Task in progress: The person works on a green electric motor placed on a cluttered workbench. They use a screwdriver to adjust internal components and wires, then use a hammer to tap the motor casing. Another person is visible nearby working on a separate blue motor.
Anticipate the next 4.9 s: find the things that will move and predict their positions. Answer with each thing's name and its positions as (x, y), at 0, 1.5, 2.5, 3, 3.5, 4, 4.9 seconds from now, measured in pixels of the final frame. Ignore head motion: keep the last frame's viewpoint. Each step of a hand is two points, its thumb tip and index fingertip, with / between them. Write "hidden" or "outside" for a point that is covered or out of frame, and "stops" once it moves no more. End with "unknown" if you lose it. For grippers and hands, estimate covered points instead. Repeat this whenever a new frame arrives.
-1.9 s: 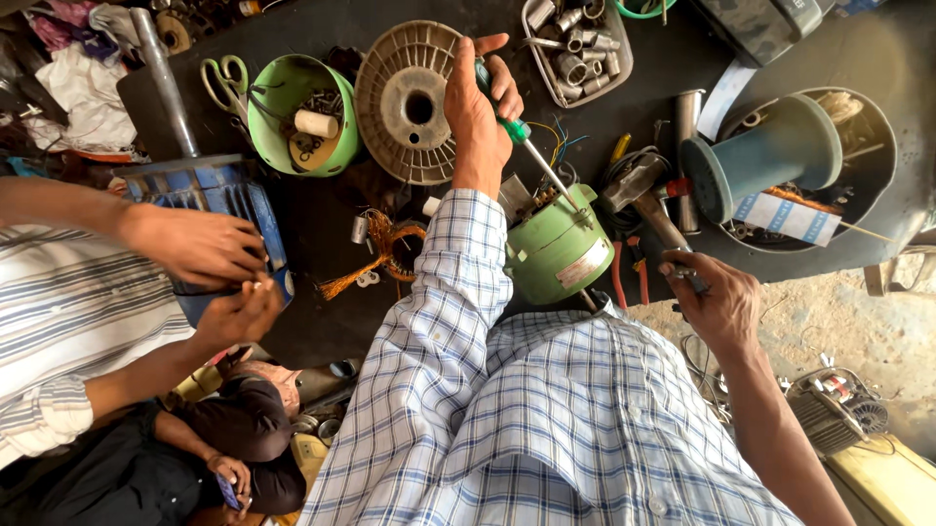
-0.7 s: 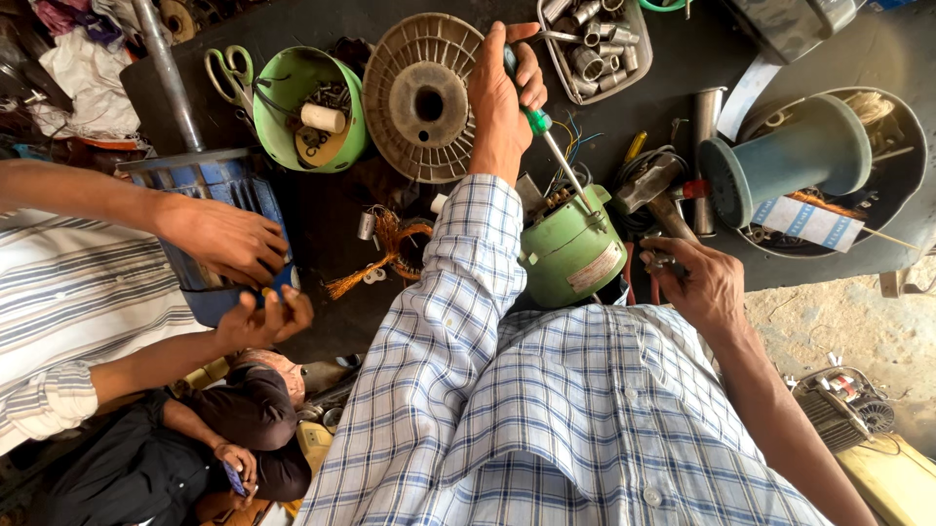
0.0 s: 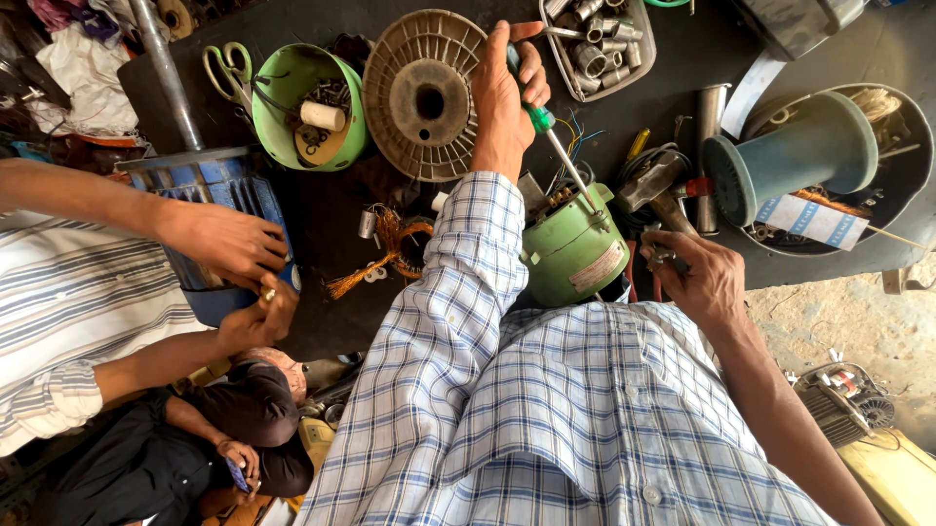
green electric motor: (572, 245) (567, 235) (568, 224) (568, 229) (571, 231) (571, 231) (568, 239)
small steel wrench: (658, 254) (638, 246) (642, 218) (659, 234) (643, 247) (644, 232) (663, 223)
left hand: (501, 28)/(538, 30) (544, 19)/(580, 41) (546, 46)/(569, 43) (547, 46)/(568, 45) (554, 32)/(577, 31) (550, 35)/(574, 37) (551, 49)/(570, 43)
right hand: (649, 259)/(650, 236) (622, 240)/(619, 229) (661, 209)/(635, 219) (664, 227)/(652, 225) (629, 247)/(628, 227) (639, 226)/(632, 217) (682, 218)/(657, 215)

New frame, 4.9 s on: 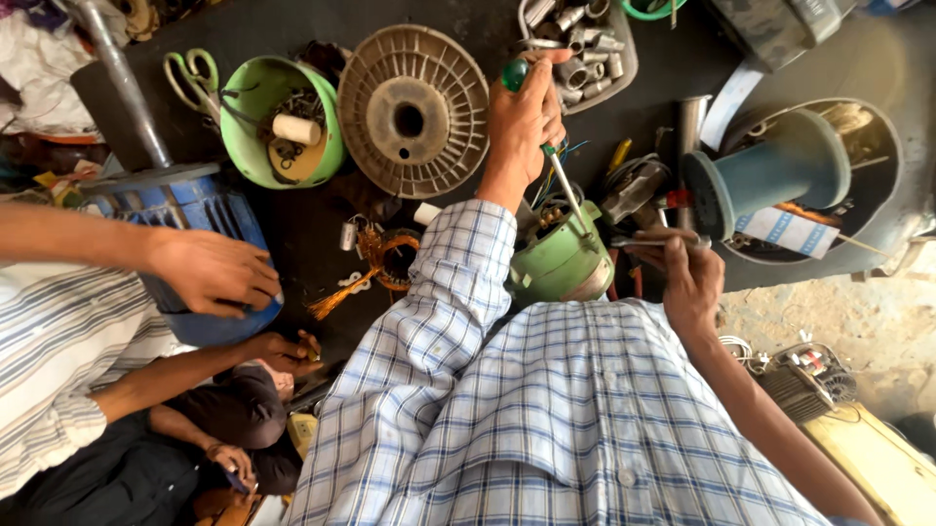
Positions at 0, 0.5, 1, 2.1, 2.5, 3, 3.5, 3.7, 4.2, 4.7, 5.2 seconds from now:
green-handled screwdriver: (550, 152) (548, 150) (550, 147) (551, 144) (553, 143) (550, 147) (459, 214) (394, 310) (362, 370) (360, 393) (354, 397)
green electric motor: (560, 257) (561, 258) (560, 253) (560, 259) (560, 258) (559, 263) (543, 272) (543, 272) (543, 272) (548, 272) (548, 250)
small steel wrench: (655, 243) (633, 266) (642, 244) (626, 269) (627, 261) (632, 260) (634, 222) (622, 220) (606, 190) stops
left hand: (544, 63)/(565, 56) (543, 61)/(563, 55) (545, 63)/(564, 54) (551, 58)/(568, 48) (554, 61)/(572, 46) (552, 57)/(568, 54) (417, 153)/(422, 121) (342, 278)/(344, 252) (327, 349)/(328, 337) (329, 371)/(332, 365) (331, 373)/(333, 365)
right hand: (675, 239)/(649, 233) (620, 265)/(614, 251) (649, 242)/(624, 240) (617, 270)/(611, 252) (623, 259)/(618, 241) (633, 258)/(617, 246) (637, 217)/(636, 195) (641, 226)/(644, 197) (574, 293)/(579, 282) (577, 299)/(585, 279) (591, 297)/(580, 279)

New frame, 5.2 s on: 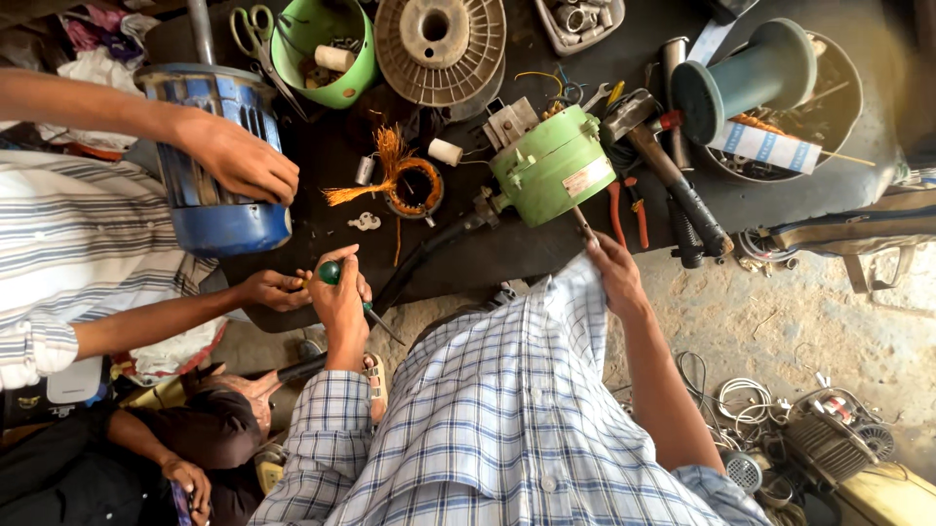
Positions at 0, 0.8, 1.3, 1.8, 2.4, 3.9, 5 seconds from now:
green-handled screwdriver: (366, 307) (374, 307) (361, 293) (385, 250) (368, 235) (383, 236) (383, 236)
left hand: (353, 255)/(357, 249) (368, 254)/(370, 250) (368, 246)/(371, 242) (421, 258)/(414, 250) (415, 237)/(407, 232) (425, 266)/(412, 240) (426, 269)/(408, 236)
right hand: (595, 248)/(584, 239) (592, 213)/(575, 213) (582, 222)/(587, 215) (585, 220)/(592, 213) (599, 211)/(588, 216) (576, 225)/(590, 219) (594, 214)/(581, 220)

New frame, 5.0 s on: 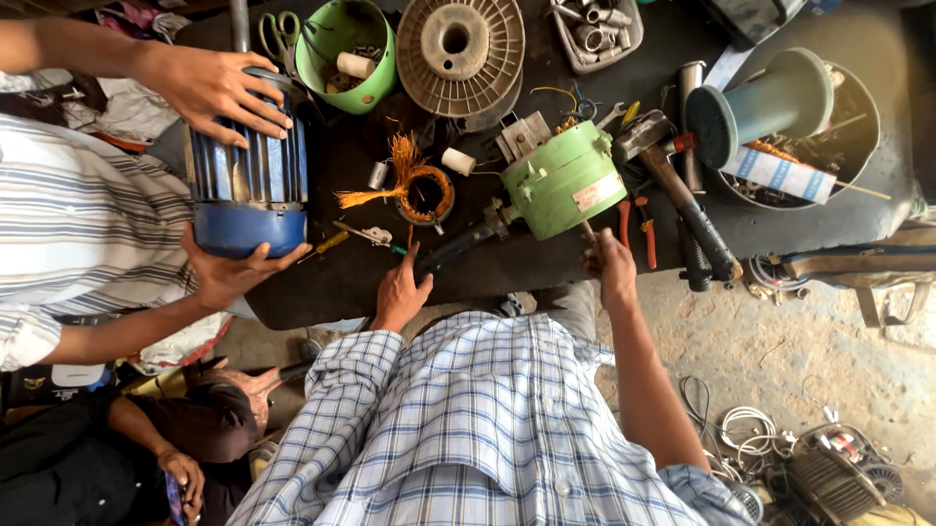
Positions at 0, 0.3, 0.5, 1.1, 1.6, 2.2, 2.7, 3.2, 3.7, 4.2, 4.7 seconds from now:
green electric motor: (563, 180) (567, 183) (568, 188) (573, 195) (575, 196) (571, 193) (580, 195) (590, 185) (590, 179) stops
small steel wrench: (610, 117) (610, 117) (610, 117) (610, 117) (610, 117) (587, 123) (663, 81) (635, 180) (553, 217) (528, 196) (522, 184)
left hand: (431, 276)/(416, 242) (435, 277)/(418, 244) (437, 280)/(421, 250) (445, 283)/(421, 251) (469, 269)/(435, 231) (556, 254)/(517, 172) (563, 259)/(530, 168) (545, 234)/(545, 149) (534, 217)/(541, 147) stops
right hand: (602, 232)/(588, 237) (594, 239)/(593, 243) (604, 231)/(586, 243) (600, 244)/(597, 246) (655, 157)/(656, 158) (601, 129)/(594, 129) (656, 102)/(654, 96) (648, 194)/(645, 186) (565, 235)/(552, 235) (537, 217)/(535, 228) (536, 208)/(538, 221)

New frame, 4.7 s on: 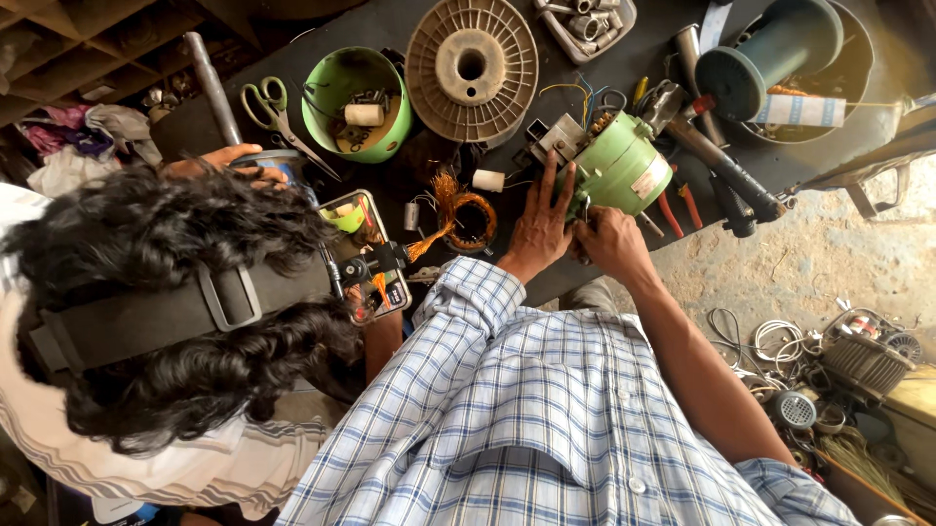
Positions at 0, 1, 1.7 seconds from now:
right hand: (580, 221)/(582, 233) (563, 245)/(557, 221) (577, 234)/(572, 226)

